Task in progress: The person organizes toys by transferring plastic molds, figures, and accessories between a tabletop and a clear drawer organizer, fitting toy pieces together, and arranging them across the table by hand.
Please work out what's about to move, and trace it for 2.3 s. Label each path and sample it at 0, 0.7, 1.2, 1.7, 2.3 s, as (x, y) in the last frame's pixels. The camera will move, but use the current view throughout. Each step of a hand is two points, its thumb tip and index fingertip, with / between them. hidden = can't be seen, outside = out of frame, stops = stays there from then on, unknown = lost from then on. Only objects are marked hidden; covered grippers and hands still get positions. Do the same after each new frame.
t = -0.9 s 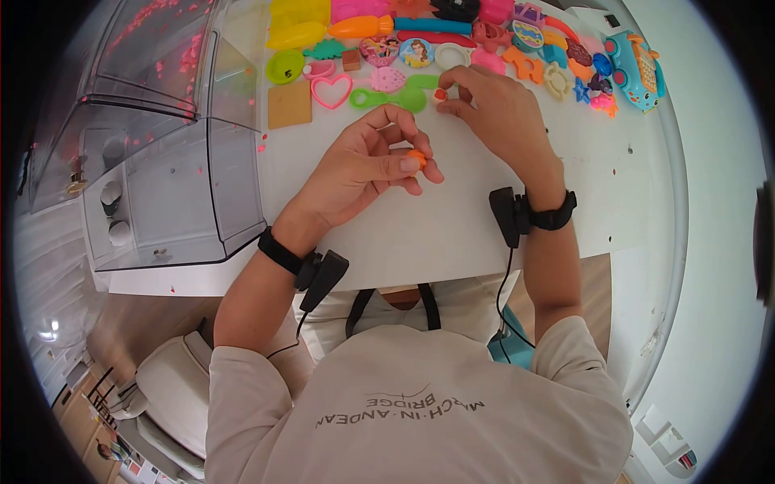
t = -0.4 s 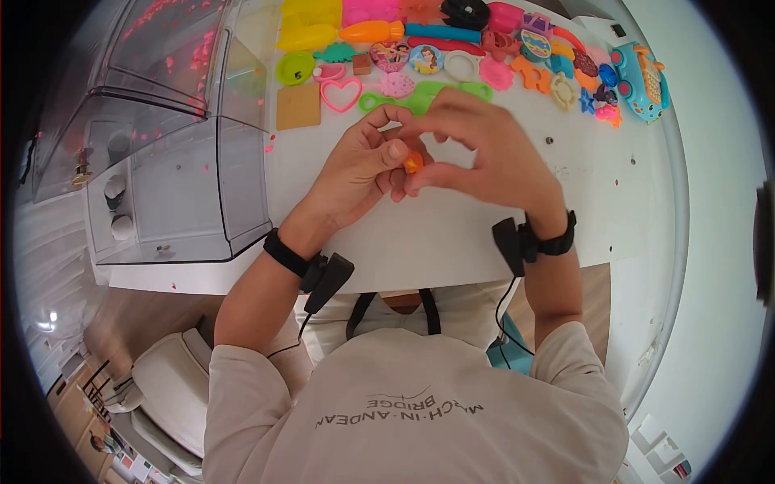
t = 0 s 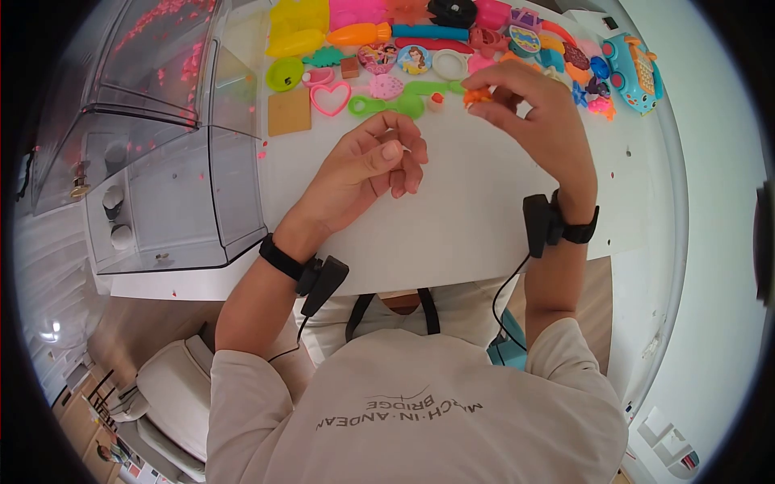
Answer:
small orange toy figure: (476, 97) (462, 103) stops
left hand: (392, 140)/(414, 134) (389, 142)/(411, 135) (390, 142)/(412, 135) (398, 156)/(409, 154) (214, 285)/(283, 286)
right hand: (475, 116)/(468, 96) (467, 112)/(478, 100) (467, 115)/(474, 99) (469, 104)/(481, 94) (519, 70)/(521, 78)

